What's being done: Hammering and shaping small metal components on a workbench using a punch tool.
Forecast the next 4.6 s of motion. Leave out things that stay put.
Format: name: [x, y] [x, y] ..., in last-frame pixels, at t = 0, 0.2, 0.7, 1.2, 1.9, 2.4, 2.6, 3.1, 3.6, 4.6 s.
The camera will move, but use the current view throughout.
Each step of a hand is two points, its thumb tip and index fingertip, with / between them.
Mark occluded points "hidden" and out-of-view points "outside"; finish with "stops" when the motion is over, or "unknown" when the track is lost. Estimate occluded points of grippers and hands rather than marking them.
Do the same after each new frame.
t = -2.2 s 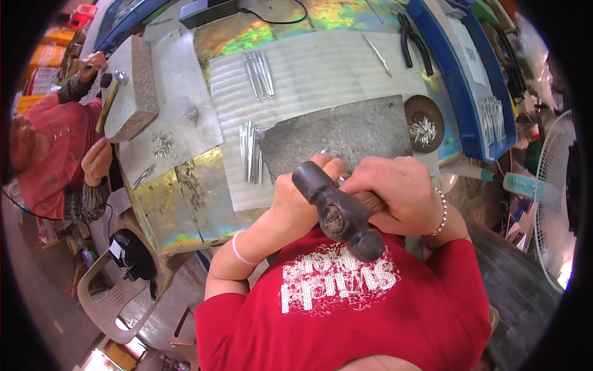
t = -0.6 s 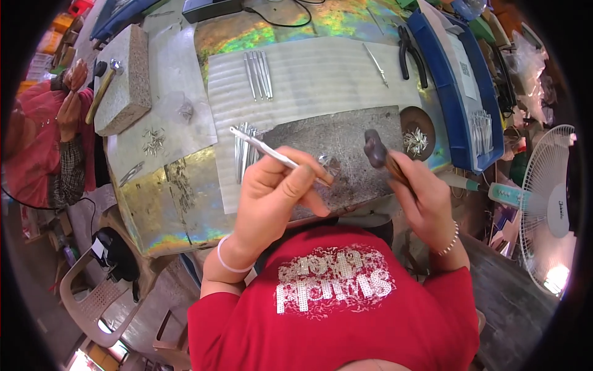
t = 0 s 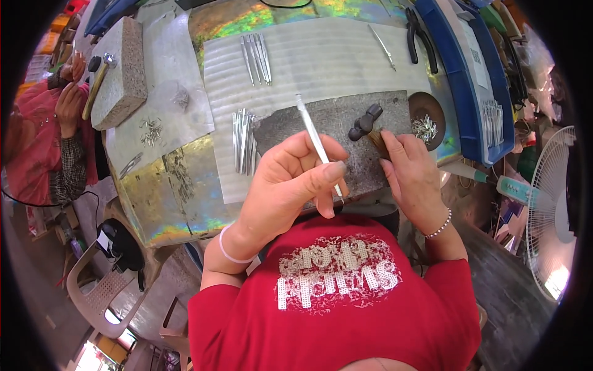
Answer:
slim silver metal tweezers: [318, 147] [328, 148] [328, 135] [347, 162] [369, 195] [363, 182] [365, 184] [368, 187] [360, 208] [389, 204]
slim silver metal tweezers: [383, 47] [383, 47] [385, 51] [411, 69] [395, 195] [389, 183] [380, 183] [382, 185] [374, 203] [398, 197]
left hand: [335, 164]/[340, 153] [343, 166]/[344, 143] [346, 158]/[342, 127] unknown
right hand: [389, 164]/[387, 132] [394, 155]/[394, 128] [375, 34]/[383, 30] [405, 49]/[404, 48] [381, 170]/[377, 167] [377, 188]/[374, 178] [371, 190]/[372, 177] [369, 194]/[375, 184] [381, 173]/[386, 179] [411, 154]/[413, 164]

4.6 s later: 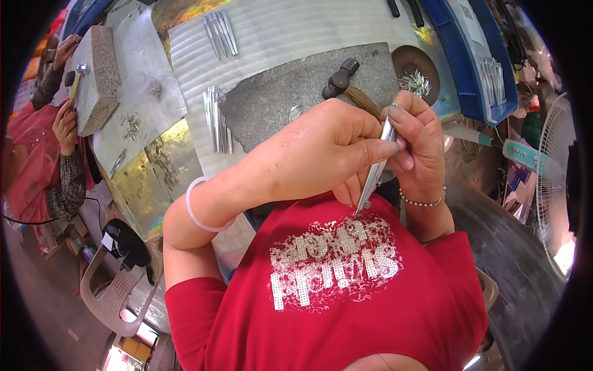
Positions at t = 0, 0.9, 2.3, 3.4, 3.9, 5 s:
slim silver metal tweezers: [373, 169] [375, 164] [354, 175] [330, 143] [261, 110] [321, 134]
slim silver metal tweezers: [382, 160] [380, 154] [367, 162] [371, 139] [362, 7] [367, 9]
left hand: [394, 152]/[374, 166] [390, 146]/[376, 161] [365, 159]/[353, 170] [337, 139]/[329, 149] [244, 109]/[246, 105] [321, 148]/[322, 143]
right hand: [395, 109]/[400, 121] [396, 107]/[395, 122] [383, 122]/[380, 133] [383, 74]/[378, 88] [354, 18]/[348, 1] [312, 108]/[310, 109]

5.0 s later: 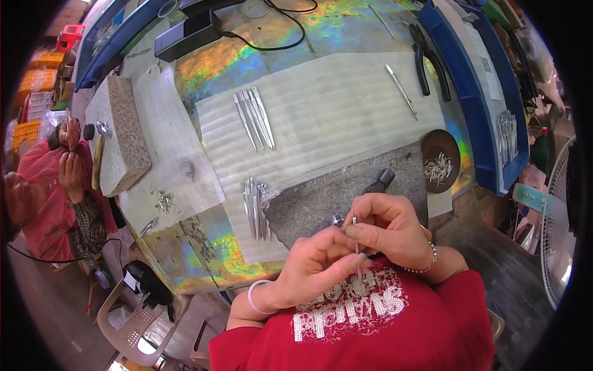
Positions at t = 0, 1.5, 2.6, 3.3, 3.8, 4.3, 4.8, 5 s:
slim silver metal tweezers: [358, 249] [340, 274] [333, 274] [233, 182] [250, 118] [236, 129] stops
left hand: [355, 257]/[356, 251] [346, 281]/[341, 272] [335, 275]/[340, 264] [225, 163]/[235, 157] [250, 107]/[242, 106] [232, 187]/[228, 179] [246, 204]/[239, 192] [238, 184]/[238, 174]
right hand: [352, 231]/[350, 227] [337, 252]/[329, 250] [327, 248]/[327, 246] [352, 245]/[348, 223] [393, 227]/[392, 219] [391, 210]/[393, 192] [402, 213]/[399, 189] [401, 212]/[398, 189]

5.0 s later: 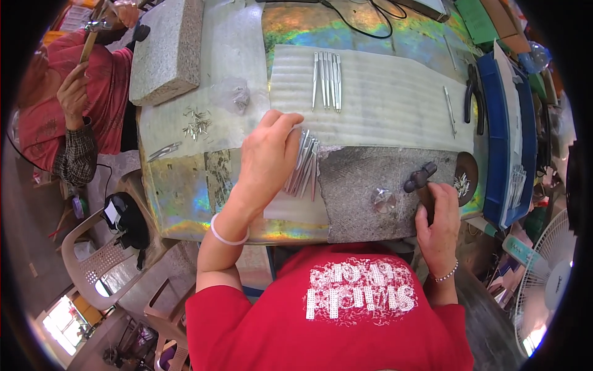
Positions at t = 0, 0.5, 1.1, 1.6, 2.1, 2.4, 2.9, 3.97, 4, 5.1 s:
slim silver metal tweezers: [314, 81] [317, 77] [309, 70] [364, 212] [351, 224] [352, 222] [382, 235] [393, 246] stops
left hand: [295, 130]/[298, 121] [304, 106]/[316, 99] [319, 101]/[317, 97] [359, 195]/[362, 181] [350, 205]/[356, 188] [352, 207]/[361, 190] [382, 226]/[395, 213] [388, 238]/[402, 221] stops
right hand: [428, 208]/[434, 184] [427, 207]/[433, 184] [425, 203]/[434, 182] [423, 205]/[431, 183] [425, 202]/[432, 181] [425, 203]/[432, 182] [418, 229]/[423, 212] [408, 230]/[406, 214] stops

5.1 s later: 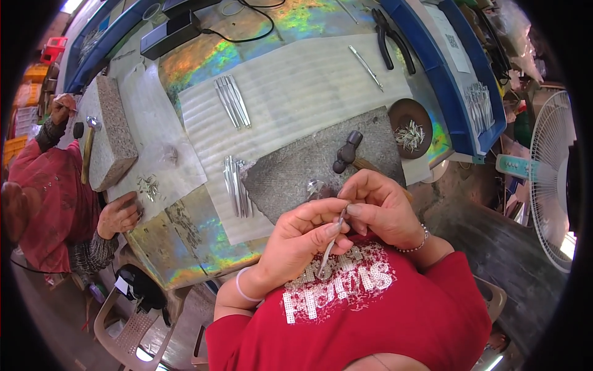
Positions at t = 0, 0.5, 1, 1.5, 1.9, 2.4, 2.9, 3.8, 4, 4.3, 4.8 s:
slim silver metal tweezers: [332, 241] [341, 234] [349, 230] [351, 225] [353, 216] [370, 233] [371, 242] [377, 249] [373, 256] [363, 264] [354, 267]
black cutting pliers: [391, 41] [391, 41] [389, 37] [389, 34] [457, 118] [405, 196] [402, 216] [404, 225] [402, 230] [394, 236] [386, 239]
left hand: [332, 225]/[344, 203] [339, 222]/[354, 199] [350, 213]/[363, 191] [352, 204]/[367, 183] [357, 198]/[371, 178] [378, 216]/[390, 204] [377, 224]/[392, 214] [383, 232]/[400, 226] [379, 236]/[395, 230] [373, 243]/[385, 239] [365, 245]/[377, 242]
right hand: [352, 208]/[343, 195] [364, 202]/[356, 187] [391, 51]/[400, 34] [389, 44]/[399, 43] [479, 135]/[449, 125] [423, 226]/[408, 222] [408, 252]/[397, 240] [403, 255]/[401, 248] [401, 258]/[398, 253] [393, 255]/[390, 251] [385, 256]/[381, 253]

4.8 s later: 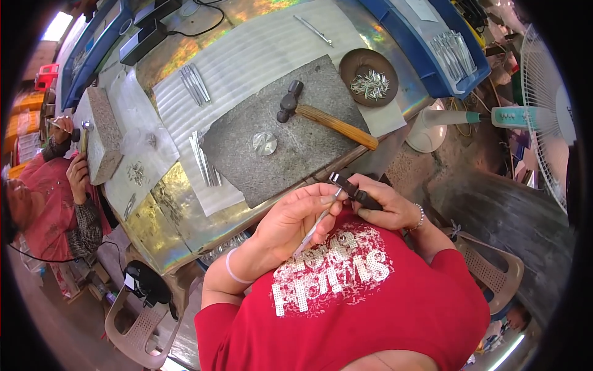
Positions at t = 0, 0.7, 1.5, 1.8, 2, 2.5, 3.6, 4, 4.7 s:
ball-peen hammer with wooden handle: [322, 119] [322, 119] [322, 119] [322, 119] [322, 119] [322, 119] [322, 119] [372, 95] [365, 68]
slim silver metal tweezers: [318, 223] hidden hidden hidden hidden hidden [205, 181] [224, 161] [216, 185]
black cutting pliers: [356, 192] [337, 207] [329, 210] [324, 212] [322, 218] [315, 219] outside stops
left hand: [326, 196]/[342, 193] [326, 207]/[321, 207] [316, 219]/[315, 216] [314, 217]/[314, 228] [313, 221]/[312, 228] [269, 253]/[269, 247] [212, 182]/[210, 171] [224, 173]/[218, 167] [212, 198]/[207, 195]
right hand: [361, 213]/[356, 210] [339, 225]/[342, 208] [339, 230]/[337, 215] [338, 231]/[335, 216] [339, 235]/[335, 221] [340, 238]/[338, 224] [320, 45]/[325, 13] [376, 107]/[376, 94] [370, 79]/[377, 74]

